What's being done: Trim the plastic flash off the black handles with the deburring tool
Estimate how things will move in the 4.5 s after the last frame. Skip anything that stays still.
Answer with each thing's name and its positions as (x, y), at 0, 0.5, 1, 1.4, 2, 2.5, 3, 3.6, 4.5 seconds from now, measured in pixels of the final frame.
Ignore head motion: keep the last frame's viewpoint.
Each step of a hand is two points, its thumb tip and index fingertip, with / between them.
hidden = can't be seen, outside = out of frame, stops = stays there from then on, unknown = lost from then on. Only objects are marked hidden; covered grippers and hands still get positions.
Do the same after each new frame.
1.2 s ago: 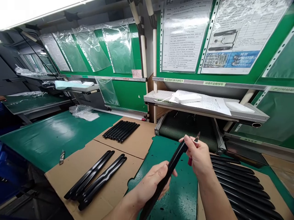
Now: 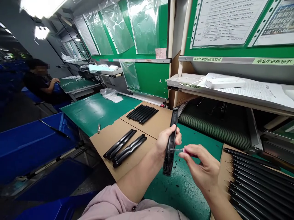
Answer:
long black plastic handle: (171, 142) (172, 139) (178, 142) (189, 142) (182, 146) (187, 152) (189, 155) (175, 152) (181, 159)
pink-handled deburring tool: (189, 153) (191, 165) (191, 170) (186, 176) (218, 147) (229, 139) (240, 147) (234, 149) (208, 149)
left hand: (177, 126)/(180, 133) (175, 122)/(181, 126) (180, 123)/(187, 132) (192, 127)/(201, 138) (185, 130)/(195, 139) (189, 139)/(198, 149) (192, 144)/(198, 154) (185, 138)/(187, 143) (189, 163)/(191, 159)
right hand: (183, 152)/(185, 150) (183, 162)/(185, 168) (183, 166)/(190, 175) (185, 168)/(186, 189) (222, 133)/(210, 139) (211, 129)/(212, 122) (215, 132)/(217, 127) (212, 137)/(214, 135) (197, 140)/(202, 132)

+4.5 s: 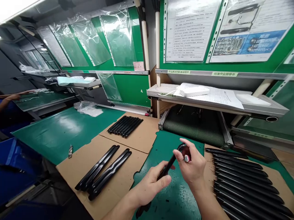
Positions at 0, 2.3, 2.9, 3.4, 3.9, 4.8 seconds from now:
long black plastic handle: (164, 174) (129, 162) (136, 142) (143, 140) (143, 133) (136, 126)
pink-handled deburring tool: (187, 157) hidden hidden (179, 155) (187, 158) hidden
left hand: (171, 176)/(175, 170) (131, 153)/(134, 152) (133, 132)/(141, 129) (142, 130)/(149, 129) (147, 131)/(145, 131) (141, 125)/(144, 122)

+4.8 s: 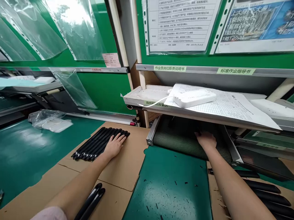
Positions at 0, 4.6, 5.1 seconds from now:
left hand: (123, 143)/(128, 137) (184, 177)/(184, 180) (179, 124)/(176, 123)

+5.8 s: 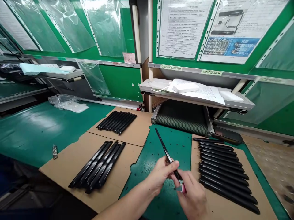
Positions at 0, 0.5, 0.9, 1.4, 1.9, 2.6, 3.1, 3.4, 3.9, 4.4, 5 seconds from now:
pink-handled deburring tool: (183, 188) (206, 197) (189, 196) (184, 193) (192, 176) (187, 167) (183, 174) (189, 165) (179, 187) (166, 180) (173, 181)
long black plastic handle: (168, 156) (164, 190) (158, 173) (153, 160) (157, 165) (158, 163) (146, 156) (157, 162) (169, 159) (151, 148) (150, 152)
left hand: (179, 162)/(176, 168) (184, 205)/(185, 186) (162, 177)/(168, 168) (157, 147)/(165, 143) (167, 173)/(173, 164) (171, 170)/(172, 161) (158, 157)/(163, 153) (169, 167)/(170, 158) (163, 150)/(169, 153) (161, 144)/(155, 136) (160, 146)/(153, 140)
right hand: (178, 180)/(177, 172) (191, 196)/(197, 213) (182, 171)/(175, 169) (182, 170)/(172, 179) (181, 169)/(172, 158) (178, 161)/(172, 153) (172, 166)/(165, 157) (179, 158)/(174, 151) (168, 175)/(168, 171) (163, 186)/(158, 184) (154, 189)/(167, 188)

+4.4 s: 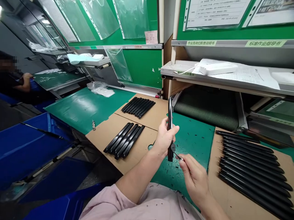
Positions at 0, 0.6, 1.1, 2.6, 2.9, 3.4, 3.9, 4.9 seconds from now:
pink-handled deburring tool: (183, 161) (191, 162) (189, 155) (199, 152) (197, 168) (200, 164) (195, 163) (196, 156)
long black plastic handle: (170, 130) (169, 132) (168, 129) (177, 135) (172, 129) (172, 131) (183, 136) (175, 134)
left hand: (181, 126)/(174, 119) (180, 128)/(173, 122) (169, 121)/(173, 120) (180, 127)/(182, 138) (175, 122)/(177, 132) (170, 120)/(182, 124) (180, 126)/(193, 137) (181, 124)/(178, 133)
right hand: (180, 165)/(175, 162) (172, 164)/(184, 167) (172, 166)/(184, 161) (191, 152)/(190, 147) (184, 161)/(184, 166) (187, 159)/(189, 160) (182, 165)/(188, 178) (191, 153)/(192, 147)

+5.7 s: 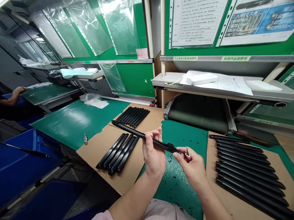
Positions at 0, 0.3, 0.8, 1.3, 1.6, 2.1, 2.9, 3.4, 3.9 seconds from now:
pink-handled deburring tool: (187, 156) (199, 152) (198, 148) (182, 158) (180, 164) (182, 167) (202, 122) (213, 153) (188, 157)
long black plastic handle: (146, 137) (145, 146) (140, 155) (162, 143) (163, 145) (164, 145) (175, 159) (176, 150) (164, 148)
left hand: (146, 135)/(155, 136) (163, 142)/(161, 143) (166, 148)/(162, 149) (157, 128)/(166, 138) (158, 129)/(166, 143) (160, 129)/(166, 142) (184, 166)/(174, 167) (169, 157)/(168, 156) (169, 150)/(168, 156)
right hand: (176, 152)/(176, 149) (190, 142)/(188, 135) (193, 143)/(195, 138) (164, 168)/(173, 162) (164, 166)/(177, 168) (177, 166)/(174, 159) (203, 120)/(195, 125) (197, 150)/(202, 160) (175, 172)/(188, 163)

